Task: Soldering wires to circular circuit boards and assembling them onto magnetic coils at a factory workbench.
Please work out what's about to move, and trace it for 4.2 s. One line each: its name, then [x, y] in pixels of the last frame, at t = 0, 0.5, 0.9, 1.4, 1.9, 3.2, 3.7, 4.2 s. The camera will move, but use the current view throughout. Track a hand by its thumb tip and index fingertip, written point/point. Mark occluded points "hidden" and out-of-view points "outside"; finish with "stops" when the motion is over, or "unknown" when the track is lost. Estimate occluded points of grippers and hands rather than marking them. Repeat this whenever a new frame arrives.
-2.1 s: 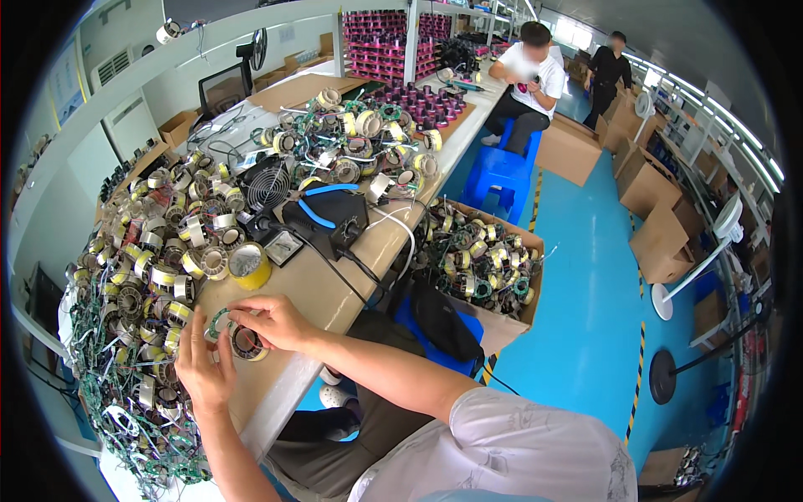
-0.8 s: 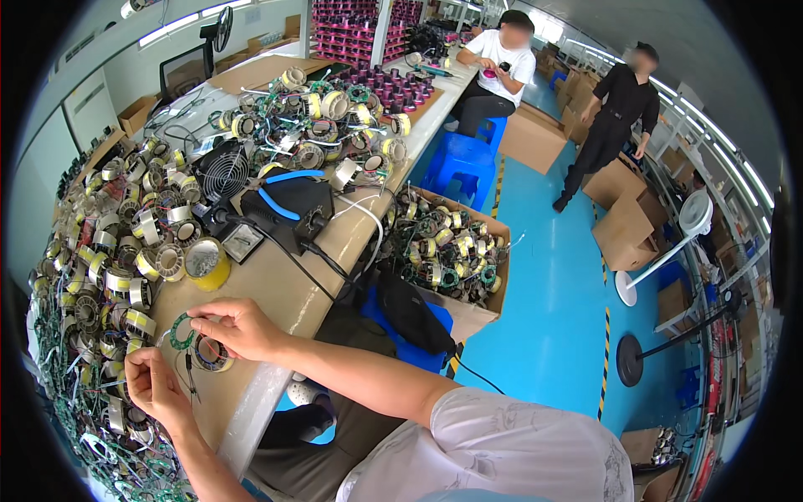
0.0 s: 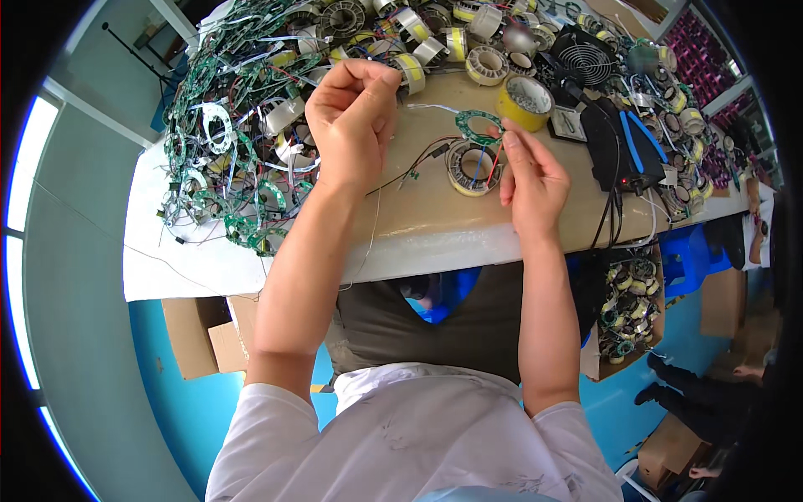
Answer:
black soldering iron: [577, 95] [577, 95] [577, 95] [577, 95] [577, 95] [585, 105] [555, 158] [586, 175]
thin solder wire: [375, 226] [361, 224] [380, 217] [405, 207] [401, 211] [398, 214] [395, 217] [395, 220]
left hand: [386, 77]/[392, 78] [382, 64]/[379, 71] [430, 95]/[427, 95] [443, 128]/[441, 126] [444, 127]/[441, 130] [448, 130]/[444, 135] [456, 138]/[453, 142] [455, 138]/[454, 138]
right hand: [508, 138]/[503, 123] [510, 140]/[505, 125] [505, 142]/[501, 126] [487, 141]/[482, 123] [481, 137]/[473, 121] [590, 103]/[583, 102] [557, 154]/[564, 137] [607, 182]/[594, 167]

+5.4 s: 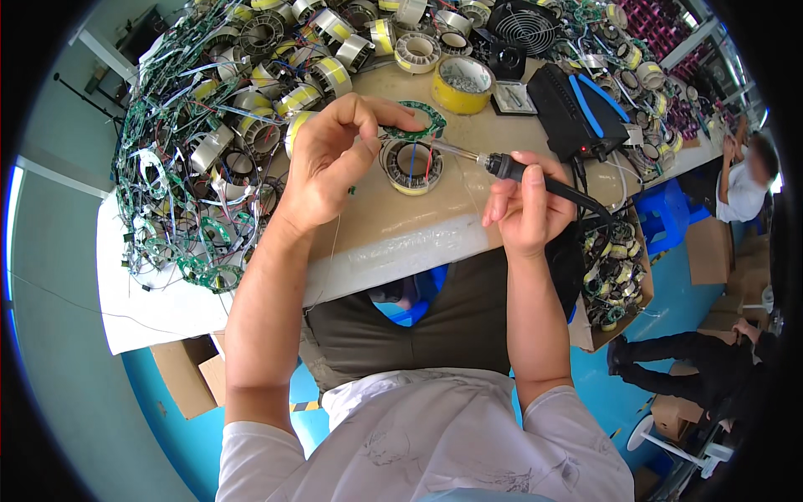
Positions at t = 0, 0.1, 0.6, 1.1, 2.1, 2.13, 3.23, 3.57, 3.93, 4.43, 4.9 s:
left hand: [373, 144]/[373, 143] [374, 144]/[373, 144] [374, 145]/[372, 143] [375, 144]/[373, 144] [374, 140]/[374, 142] [375, 140]/[374, 142] [391, 141]/[392, 136] stops

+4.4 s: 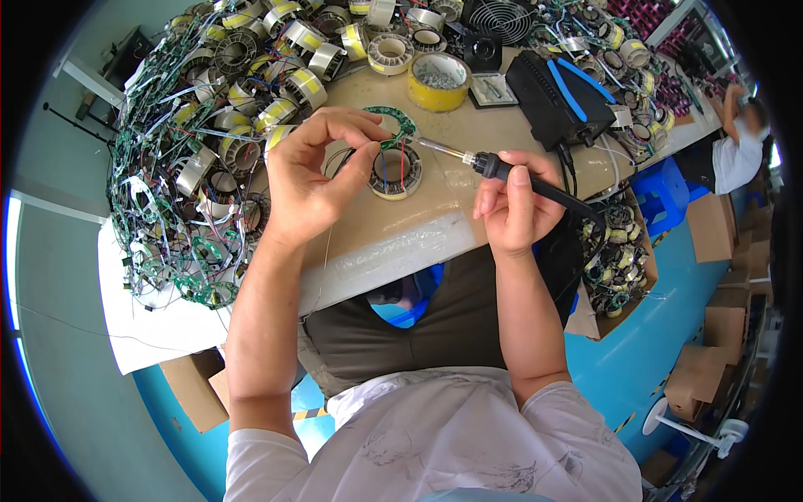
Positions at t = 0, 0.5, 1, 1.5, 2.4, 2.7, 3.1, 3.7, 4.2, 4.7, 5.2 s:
green ring circuit board with wires: [389, 127] [389, 127] [388, 126] [387, 125] [389, 124] [382, 129] [382, 132] [369, 125] [538, 113] hidden hidden
magnetic coil with yellow tape: [394, 172] [394, 172] [394, 172] [394, 172] [394, 172] [394, 172] [394, 172] [392, 160] [543, 138] hidden hidden
black soldering iron: [497, 168] [501, 168] [503, 171] [498, 169] [507, 165] [504, 148] [497, 63] stops
thin solder wire: [327, 248] [327, 247] [328, 248] [329, 249] [331, 248] [327, 245] [327, 247] [322, 255] [318, 262] hidden hidden
right hand: [513, 171]/[508, 156] [515, 170]/[510, 156] [516, 172]/[510, 158] [511, 170]/[507, 156] [525, 167]/[511, 150] [518, 149]/[513, 136] [490, 57]/[473, 66] [359, 175]/[387, 167] [556, 116]/[554, 119] outside [378, 6]/outside

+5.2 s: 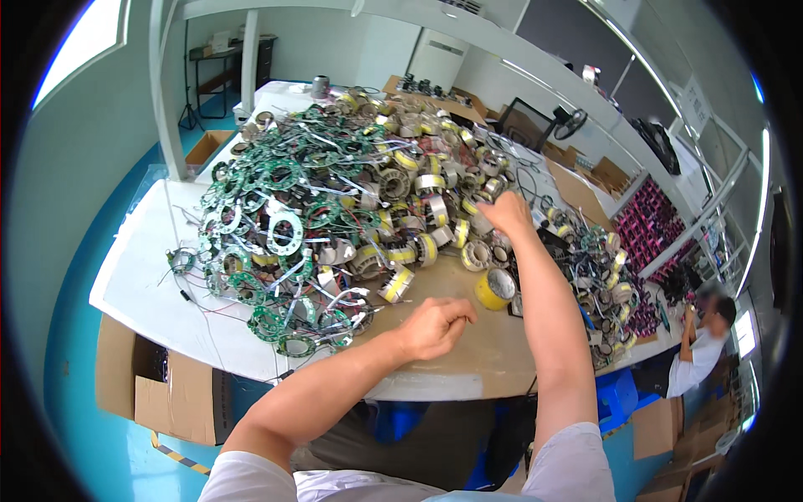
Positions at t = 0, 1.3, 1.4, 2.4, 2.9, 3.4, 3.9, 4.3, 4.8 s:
magnetic coil with yellow tape: hidden [456, 329] [459, 321] [457, 326] [439, 309] [448, 317] [458, 318] [483, 331] [483, 331]
green ring circuit board with wires: hidden hidden hidden hidden hidden hidden [445, 232] [453, 407] [488, 345]
left hand: [457, 317]/[471, 316] [461, 309]/[480, 314] [486, 242]/[488, 237] [328, 111]/[328, 93] [307, 131]/[289, 120] [302, 33]/[289, 42] [438, 272]/[458, 230] [447, 425]/[454, 413] [433, 416]/[440, 389]
right hand: [481, 206]/[500, 209] [455, 327]/[466, 304] [466, 328]/[476, 305] [452, 327]/[461, 303] [455, 318]/[470, 292] [469, 321]/[476, 298] [483, 319]/[491, 301] [486, 344]/[480, 336] [491, 353]/[479, 348]

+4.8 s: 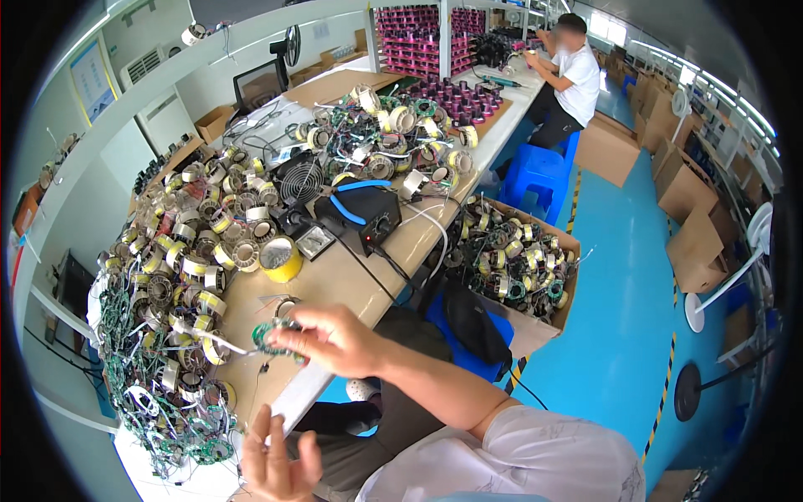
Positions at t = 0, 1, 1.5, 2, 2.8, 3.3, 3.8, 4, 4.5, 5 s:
magnetic coil with yellow tape: [289, 310] [289, 310] [289, 310] [297, 318] [286, 340] stops
green ring circuit board with wires: [276, 336] [263, 325] [254, 320] [205, 293] [258, 307] [254, 298] [256, 298] [257, 299] [259, 298] [255, 304]
left hand: [292, 431]/[264, 413] [254, 342]/[247, 332] [243, 327]/[239, 316] [207, 318]/[197, 302] [244, 319]/[237, 302] [248, 311]/[239, 300] [249, 316]/[242, 302] [250, 317]/[244, 304] [253, 317]/[249, 302] [247, 322]/[243, 310]
right hand: [280, 343]/[278, 344] [264, 328]/[266, 316] [268, 315]/[258, 282] [309, 336]/[279, 295] [269, 319]/[265, 310] [255, 311]/[252, 303] [260, 311]/[257, 305] [263, 311]/[259, 306] [264, 312]/[264, 309] [260, 317]/[261, 314]

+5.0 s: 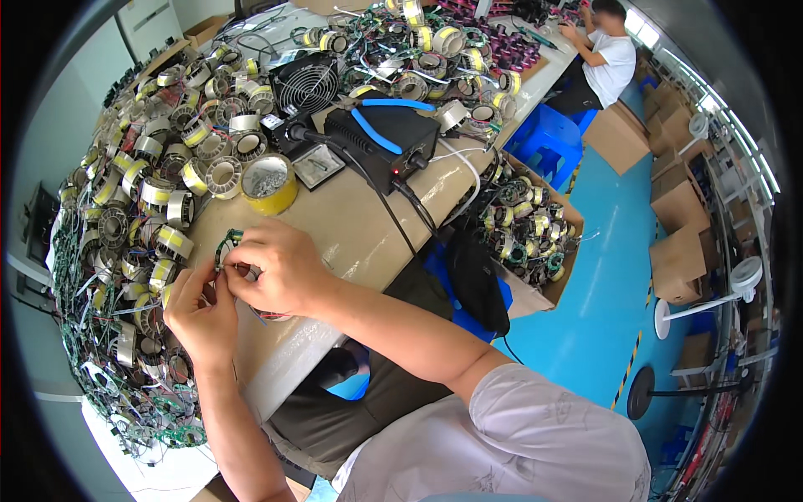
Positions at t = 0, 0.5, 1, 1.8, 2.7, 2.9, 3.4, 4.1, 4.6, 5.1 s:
magnetic coil with yellow tape: [272, 309] [272, 309] [272, 309] [269, 291] [266, 288] [266, 300] [268, 294] [250, 302] stops
green ring circuit board with wires: [228, 248] [235, 245] [243, 241] [222, 245] [244, 250] [241, 251] [243, 250] [220, 230] [232, 261] [252, 247]
left hand: [218, 272]/[213, 258] [228, 274]/[222, 256] [238, 270]/[231, 252] [230, 257]/[219, 254] [244, 259]/[239, 244] [241, 267]/[239, 247] [238, 260]/[236, 246] [214, 248]/[209, 230] [217, 273]/[212, 254] [238, 262]/[232, 245]
right hand: [235, 267]/[237, 264] [241, 264]/[246, 257] [247, 262]/[251, 255] [282, 303]/[280, 283] [285, 285]/[279, 282] [279, 289]/[278, 289] [275, 297]/[266, 284] [238, 258]/[236, 249] [239, 291]/[240, 281] [257, 267]/[257, 258]

